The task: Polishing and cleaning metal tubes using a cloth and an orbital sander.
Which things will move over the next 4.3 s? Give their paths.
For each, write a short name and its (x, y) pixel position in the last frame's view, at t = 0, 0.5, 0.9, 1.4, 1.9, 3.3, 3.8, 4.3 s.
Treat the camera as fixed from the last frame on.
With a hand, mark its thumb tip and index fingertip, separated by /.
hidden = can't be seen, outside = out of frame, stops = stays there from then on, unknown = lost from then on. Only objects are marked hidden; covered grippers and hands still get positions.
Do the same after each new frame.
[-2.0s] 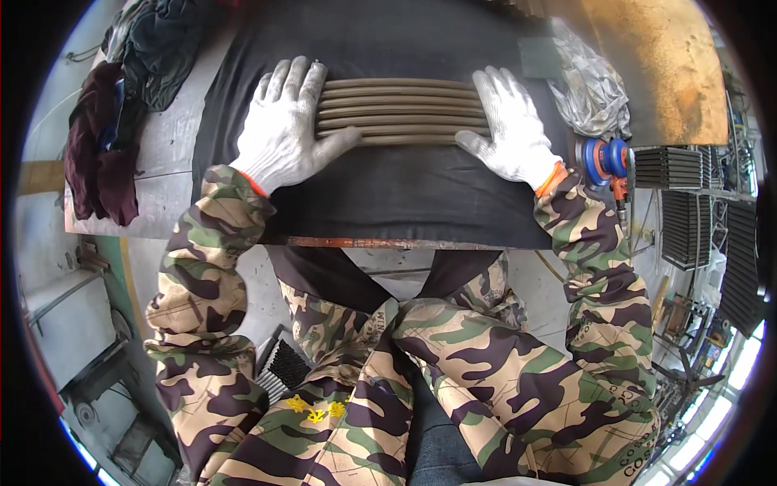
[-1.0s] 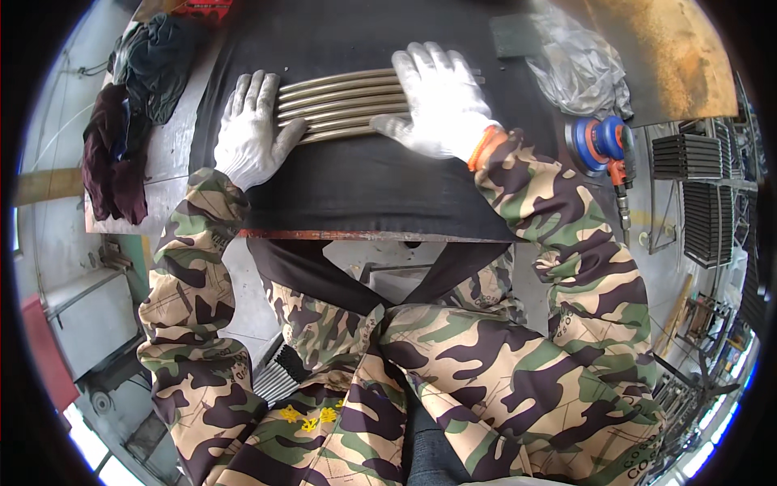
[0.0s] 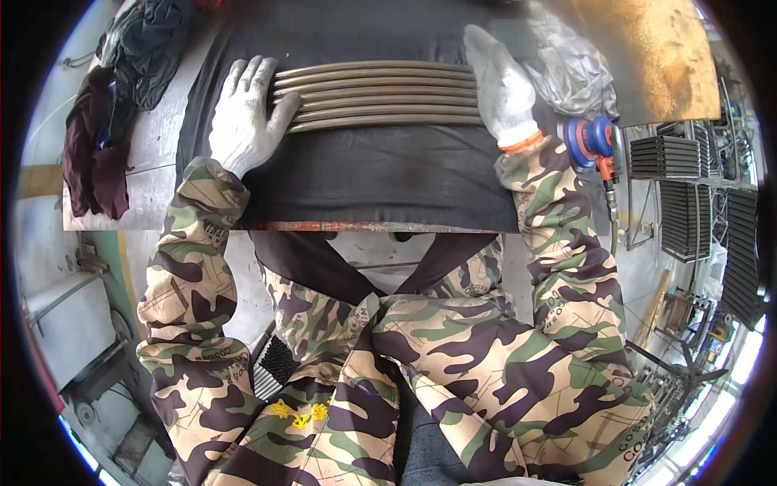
bunch of metal tubes: (362, 95) (363, 91) (353, 86) (350, 87) (349, 86) (353, 97) (340, 94) (345, 95)
blue and orange orbital sander: (588, 141) (576, 142) (566, 138) (455, 107) (420, 96) (426, 99) (393, 109) (368, 89)
left hand: (285, 94)/(268, 59) (279, 93)/(267, 60) (306, 84)/(292, 52) (316, 83)/(295, 52) (324, 66)/(294, 37) (315, 80)/(287, 47) (318, 60)/(286, 34) (319, 68)/(292, 41)
right hand: (493, 45)/(469, 28) (566, 102)/(575, 91) (569, 119)/(578, 106) (469, 81)/(474, 66) (438, 52)/(453, 40) (435, 50)/(450, 41) (415, 57)/(428, 46) (390, 42)/(403, 30)

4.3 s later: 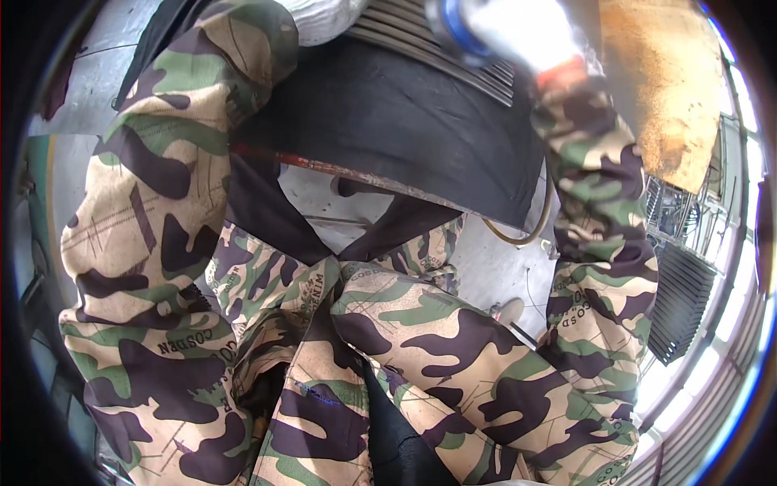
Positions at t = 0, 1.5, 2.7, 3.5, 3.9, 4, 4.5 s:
bunch of metal tubes: (379, 22) (419, 6) (394, 17) (382, 17) (392, 19) (392, 21) (394, 14)
blue and orange orbital sander: (465, 24) (524, 43) (498, 52) (464, 30) (485, 28) (475, 44) (472, 47)
right hand: outside (540, 21)/(548, 19) (513, 34)/(517, 22) (480, 2)/outside (498, 1)/outside (489, 18)/(494, 11) (486, 22)/(494, 13)

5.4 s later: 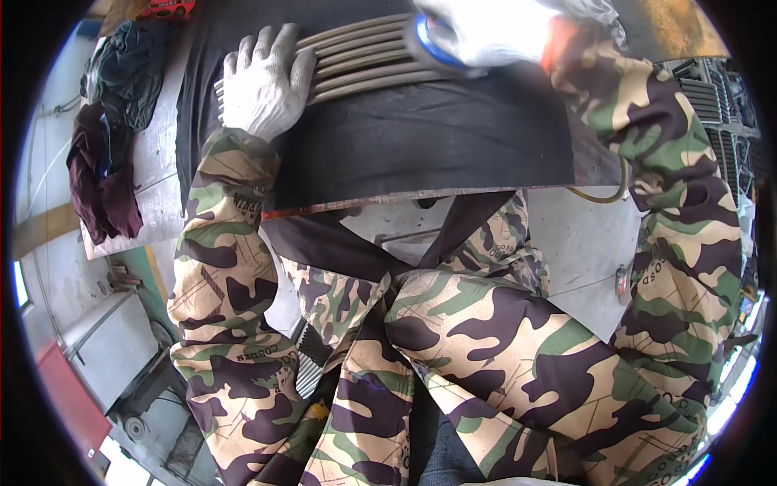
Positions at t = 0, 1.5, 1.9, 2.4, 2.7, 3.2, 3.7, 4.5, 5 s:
bunch of metal tubes: (352, 58) (329, 60) (340, 62) (332, 78) (344, 77) (336, 78) (343, 73) (351, 56) (339, 62)
blue and orange orbital sander: (443, 40) (384, 30) (403, 20) (378, 57) (400, 46) (386, 36) (366, 67) (396, 26) (416, 34)
left hand: (307, 55)/(291, 25) (304, 45)/(275, 18) (313, 41)/(288, 18) (299, 56)/(273, 39) (317, 56)/(286, 31) (314, 68)/(285, 39) (305, 45)/(279, 27) (307, 24)/(282, 7) (302, 35)/(279, 22)
right hand: (438, 21)/(441, 3) (370, 14)/outside (386, 3)/outside (361, 41)/(363, 24) (386, 28)/(387, 14) (367, 16)/(368, 1) (348, 51)/(349, 31) (376, 7)/outside (403, 18)/outside

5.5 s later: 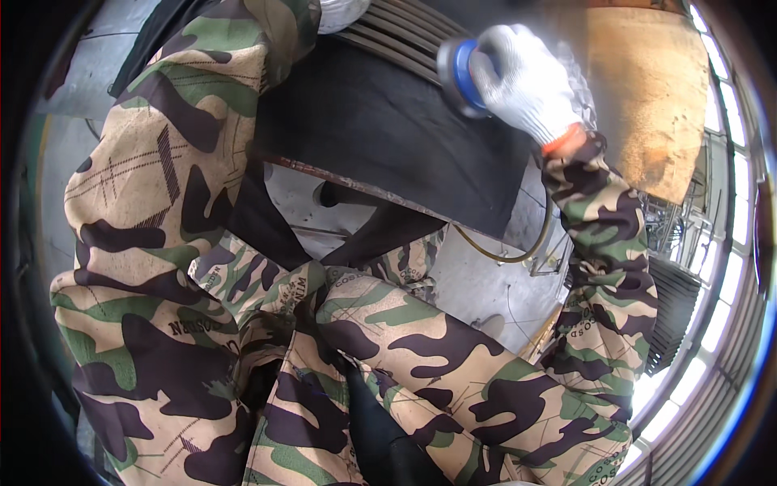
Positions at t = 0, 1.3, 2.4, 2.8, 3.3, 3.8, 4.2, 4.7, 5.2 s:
bunch of metal tubes: (376, 27) (375, 42) (386, 48) (394, 46) (401, 53) (394, 58) (392, 48) (392, 55) (391, 41)
blue and orange orbital sander: (470, 77) (484, 84) (483, 87) (474, 78) (486, 84) (490, 98) (491, 94) (483, 80) (489, 82)
left hand: outside (369, 9)/outside (397, 26)/outside (406, 2)/outside (409, 12)/outside (405, 31)/outside (400, 27)/outside (374, 39)/outside (376, 18)/outside
right hand: (476, 55)/(485, 43) (489, 69)/(497, 61) (491, 70)/(500, 59) (481, 60)/(492, 48) (491, 68)/(502, 58) (494, 87)/(504, 77) (500, 78)/(514, 69) (494, 66)/(503, 56) (502, 69)/(509, 57)

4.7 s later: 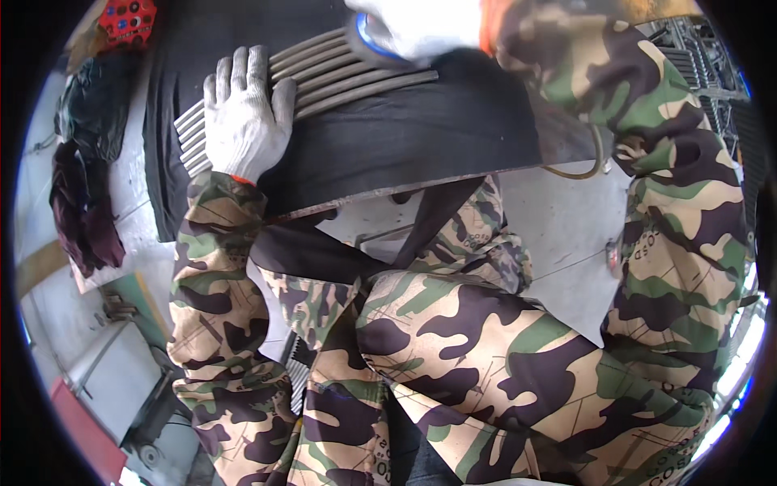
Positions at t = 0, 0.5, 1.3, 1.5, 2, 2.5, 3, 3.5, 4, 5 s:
bunch of metal tubes: (310, 78) (306, 65) (305, 73) (296, 79) (310, 78) (295, 75) (287, 83) stops
blue and orange orbital sander: (382, 34) (389, 31) (377, 47) (362, 49) (375, 41) (352, 56) (328, 44) (332, 73) (314, 50) (309, 50)
left hand: (284, 80)/(258, 48) (275, 63)/(257, 32) (276, 75)/(252, 44) (270, 82)/(244, 50) (298, 77)/(274, 45) (258, 71)/(231, 46) (257, 76)/(223, 54) (254, 78)/(225, 55) (249, 73)/(219, 57) (241, 64)/(215, 52)
right hand: (375, 16)/(378, 1) (385, 12)/outside (364, 26)/(365, 10) (356, 31)/(356, 19) (364, 30)/(354, 15) (342, 37)/(342, 21) (312, 31)/(313, 12) (319, 59)/(314, 36) (292, 37)/(297, 16) (288, 36)/(289, 17)

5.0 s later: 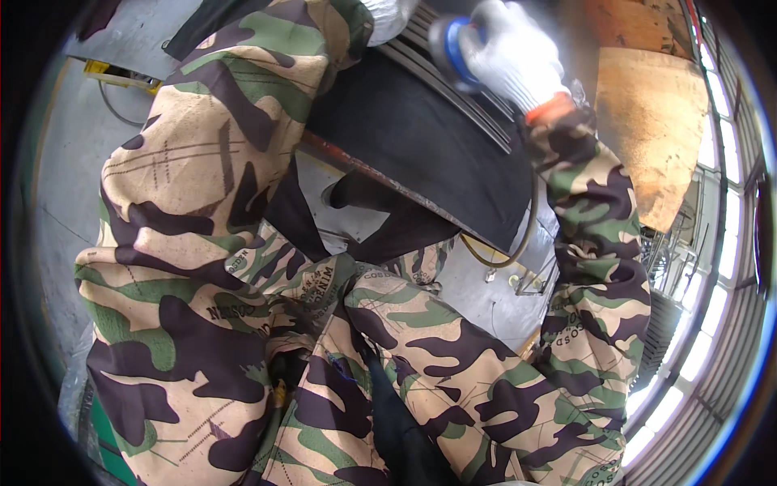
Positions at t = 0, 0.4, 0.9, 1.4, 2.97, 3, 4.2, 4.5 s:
blue and orange orbital sander: (461, 51) (468, 52) (464, 60) (469, 59) (452, 50) (454, 47) (451, 70) (492, 91)
left hand: outside (407, 1)/outside outside (401, 7)/outside (383, 14)/outside (381, 14)/outside unknown
right hand: (468, 28)/(480, 18) (477, 26)/(493, 22) (476, 34)/(492, 31) (477, 28)/(495, 26) (463, 23)/(479, 21) (466, 17)/(482, 16) (467, 45)/(484, 39) (498, 70)/(511, 63)

